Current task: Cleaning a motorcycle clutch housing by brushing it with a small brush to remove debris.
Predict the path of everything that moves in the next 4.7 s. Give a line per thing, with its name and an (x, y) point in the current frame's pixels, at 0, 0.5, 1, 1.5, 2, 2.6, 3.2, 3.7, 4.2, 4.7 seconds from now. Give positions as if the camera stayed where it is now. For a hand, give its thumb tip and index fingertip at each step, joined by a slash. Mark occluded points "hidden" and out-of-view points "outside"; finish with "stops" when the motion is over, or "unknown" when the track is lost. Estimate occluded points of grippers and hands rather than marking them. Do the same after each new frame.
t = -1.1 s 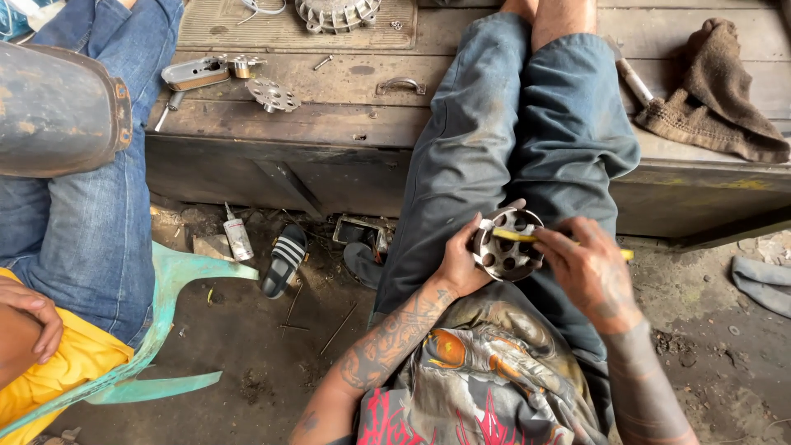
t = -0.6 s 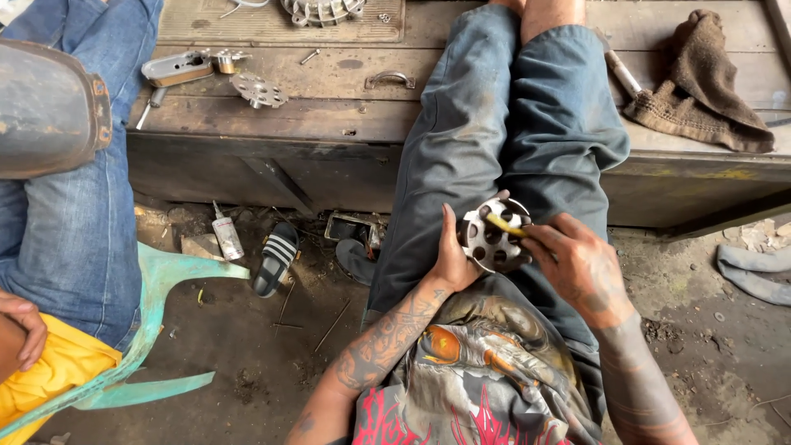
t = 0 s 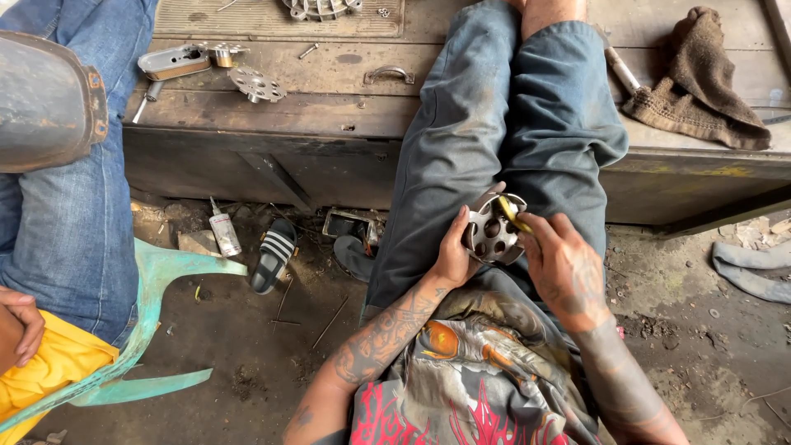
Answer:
small yellow brush: (522, 224) (502, 242) (500, 246) (502, 247) (504, 233) (494, 244) (516, 244) (509, 248) (526, 239) (525, 234)
left hand: (462, 202)/(492, 183) (463, 195)/(497, 185) (464, 203)/(500, 188) (470, 190)/(499, 193) (469, 194)/(498, 187) (468, 188)/(498, 186) (455, 193)/(493, 182) (456, 186)/(490, 182) (457, 193)/(491, 184) (458, 199)/(494, 185)
right hand: (519, 240)/(519, 228) (513, 251)/(504, 236) (511, 253)/(505, 240) (508, 255)/(505, 244) (508, 248)/(502, 234) (505, 250)/(499, 238) (519, 257)/(516, 248) (516, 257)/(513, 249) (528, 247)/(529, 240) (525, 242)/(526, 236)

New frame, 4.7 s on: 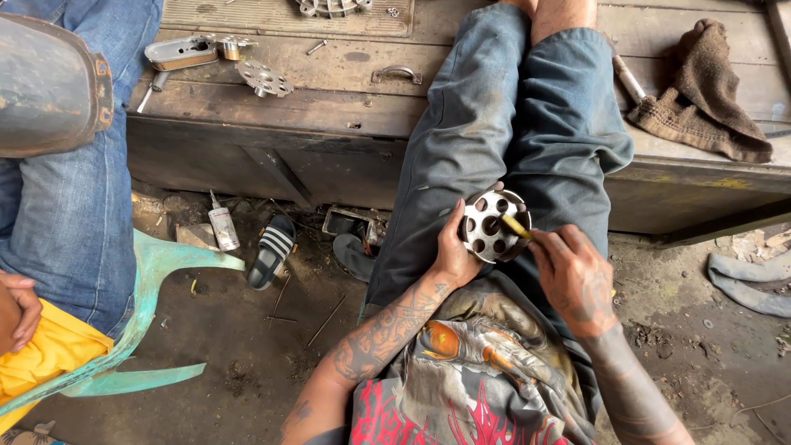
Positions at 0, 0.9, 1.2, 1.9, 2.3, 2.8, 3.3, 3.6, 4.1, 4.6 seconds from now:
small yellow brush: (528, 236) (516, 216) (526, 236) (524, 253) (518, 249) (512, 253) (508, 246) (517, 239) (524, 234) (520, 232)
left hand: (463, 199)/(499, 186) (465, 195)/(499, 186) (465, 196)/(495, 185) (474, 219)/(495, 186) (463, 212)/(486, 184) stops
right hand: (527, 244)/(529, 238) (523, 224)/(524, 216) (532, 244)/(533, 238) (532, 263)/(532, 255) (524, 263)/(522, 252) (523, 260)/(518, 252) (521, 254)/(517, 246) (524, 248)/(521, 239) (530, 243)/(528, 234) (522, 243)/(520, 234)

